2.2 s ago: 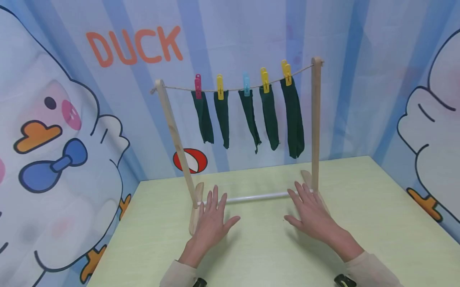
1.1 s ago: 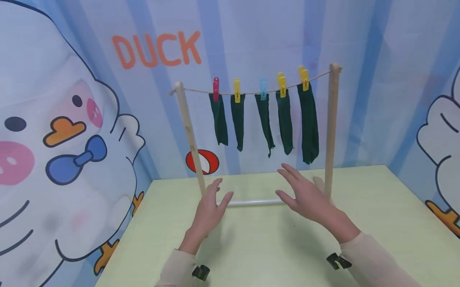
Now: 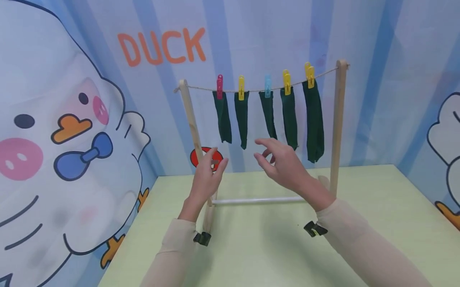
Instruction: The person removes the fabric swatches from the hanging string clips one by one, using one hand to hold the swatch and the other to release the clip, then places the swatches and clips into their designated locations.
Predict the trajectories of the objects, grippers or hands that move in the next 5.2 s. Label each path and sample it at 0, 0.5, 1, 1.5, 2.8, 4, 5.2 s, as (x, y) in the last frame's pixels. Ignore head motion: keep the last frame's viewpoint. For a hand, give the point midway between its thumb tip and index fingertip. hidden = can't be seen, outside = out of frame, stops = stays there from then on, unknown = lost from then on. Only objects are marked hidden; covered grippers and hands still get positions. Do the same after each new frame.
left hand: (224, 154) (221, 144) (221, 138) (221, 130) (223, 130) (227, 134) (225, 135)
right hand: (252, 150) (242, 133) (230, 110) (222, 91) (219, 84) (216, 90) (222, 76)

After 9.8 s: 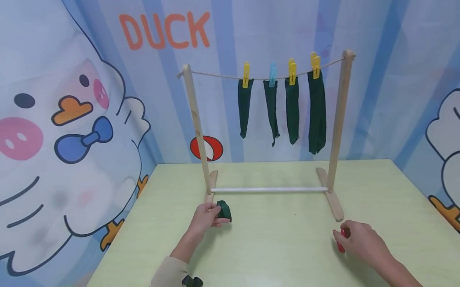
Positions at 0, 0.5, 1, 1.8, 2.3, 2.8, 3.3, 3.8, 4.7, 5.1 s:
dark green fabric swatch: (224, 210) (222, 218) (223, 222) (222, 228) (220, 229) stops
red clothespin: (341, 241) (345, 247) stops
left hand: (222, 204) (221, 212) (219, 220) (216, 226) (215, 228) (214, 227) (218, 207) (226, 187) (232, 176) (230, 163)
right hand: (328, 228) (331, 233) (332, 235) (334, 235) (333, 235) (334, 231) (327, 215) (311, 196) (288, 173) (282, 158)

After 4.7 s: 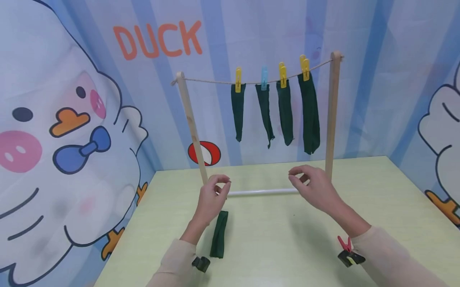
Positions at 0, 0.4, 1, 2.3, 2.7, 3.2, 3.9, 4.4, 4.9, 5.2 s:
left hand: (230, 179) (226, 166) (227, 154) (227, 136) (230, 132) (234, 130) (237, 129) (240, 134) (240, 139) (241, 140)
right hand: (284, 174) (278, 159) (267, 136) (247, 98) (240, 89) (238, 83) (235, 79) stops

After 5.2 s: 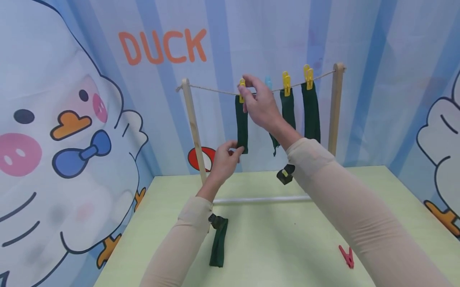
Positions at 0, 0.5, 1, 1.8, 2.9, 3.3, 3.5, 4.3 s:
dark green fabric swatch: (242, 125) (242, 126) (242, 127) (250, 152) (242, 163) (244, 164) (243, 164) (239, 172)
yellow clothespin: (242, 91) (242, 92) (242, 94) (242, 90) (247, 91) (257, 103) (262, 110) (292, 149)
left hand: (243, 147) (243, 147) (243, 148) (243, 152) (241, 157) (241, 159) (240, 160) (237, 171)
right hand: (239, 86) (238, 90) (237, 92) (237, 87) (245, 89) (254, 101) (259, 108) (287, 142)

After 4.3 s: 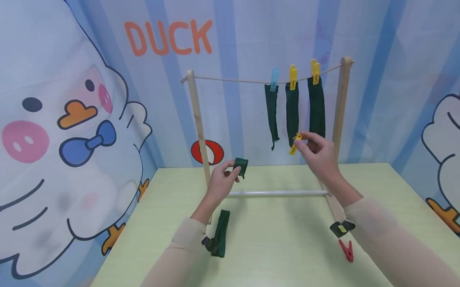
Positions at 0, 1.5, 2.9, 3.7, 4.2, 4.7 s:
dark green fabric swatch: (242, 167) (242, 187) (242, 213) (237, 227) (236, 232) (235, 233)
yellow clothespin: (295, 144) (340, 202) (372, 244) (371, 249) (369, 252) (369, 252)
left hand: (240, 165) (241, 187) (237, 216) (230, 236) (230, 241) (230, 242)
right hand: (291, 138) (329, 189) (354, 225) (354, 231) (352, 236) (351, 236)

